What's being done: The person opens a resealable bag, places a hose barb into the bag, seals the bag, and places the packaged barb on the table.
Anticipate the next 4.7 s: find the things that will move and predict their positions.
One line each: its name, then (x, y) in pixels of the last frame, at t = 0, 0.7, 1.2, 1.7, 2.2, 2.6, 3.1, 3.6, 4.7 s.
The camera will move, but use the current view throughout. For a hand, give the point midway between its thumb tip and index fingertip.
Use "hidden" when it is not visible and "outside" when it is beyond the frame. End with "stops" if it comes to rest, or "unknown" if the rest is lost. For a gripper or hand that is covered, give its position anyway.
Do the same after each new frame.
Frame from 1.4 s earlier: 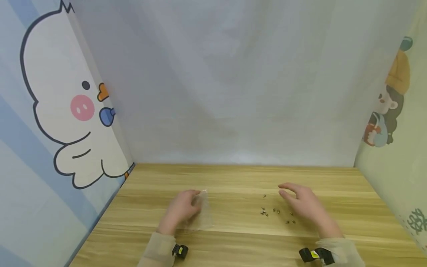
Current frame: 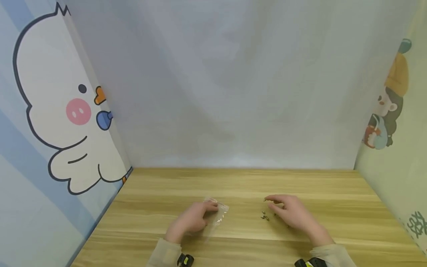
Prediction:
clear resealable plastic bag: (213, 217) (219, 228) (222, 229) (222, 229) (223, 228) (225, 228) (225, 228) (226, 226) (225, 232)
left hand: (209, 210) (218, 218) (222, 219) (221, 217) (221, 220) (221, 221) (222, 220) (226, 214) (231, 214)
right hand: (261, 197) (241, 215) (238, 222) (239, 224) (238, 224) (237, 227) (236, 227) (237, 226) (234, 216)

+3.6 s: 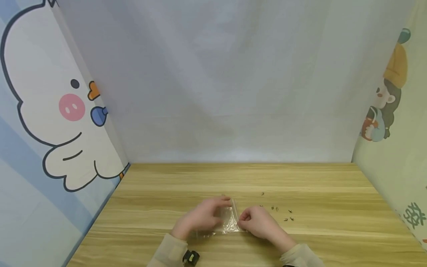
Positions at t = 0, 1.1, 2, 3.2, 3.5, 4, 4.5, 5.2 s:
left hand: (224, 208) (229, 208) (229, 210) (232, 212) stops
right hand: (235, 219) (232, 210) (228, 218) (234, 218) stops

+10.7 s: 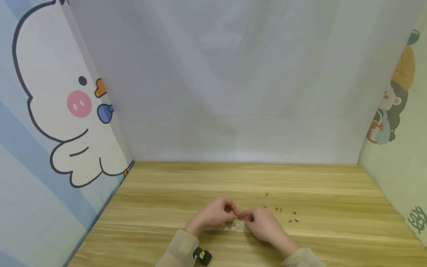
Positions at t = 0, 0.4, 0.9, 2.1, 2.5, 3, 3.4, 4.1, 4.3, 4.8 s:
left hand: (231, 212) (232, 211) (233, 209) (240, 213) (240, 213) (238, 214) (238, 213) stops

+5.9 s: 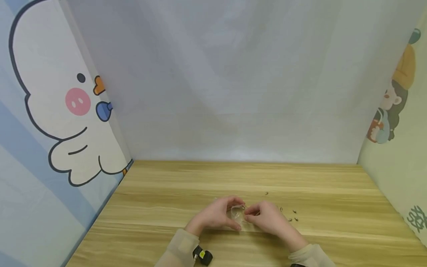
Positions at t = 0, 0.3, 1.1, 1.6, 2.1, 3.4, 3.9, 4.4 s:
right hand: (240, 212) (239, 212) (271, 196) (276, 196) (290, 204) (289, 214) stops

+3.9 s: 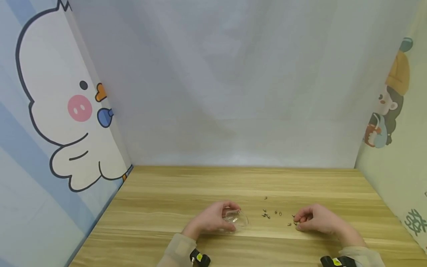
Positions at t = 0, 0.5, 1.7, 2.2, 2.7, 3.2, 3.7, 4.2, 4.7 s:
small black hose barb: (296, 224) (295, 224) (295, 224) (296, 223) (296, 222) (295, 219) (289, 216) (277, 215) (258, 217)
right hand: (289, 220) (289, 219) (289, 219) (290, 219) (290, 218) (290, 215) (282, 214) (272, 211) (254, 213)

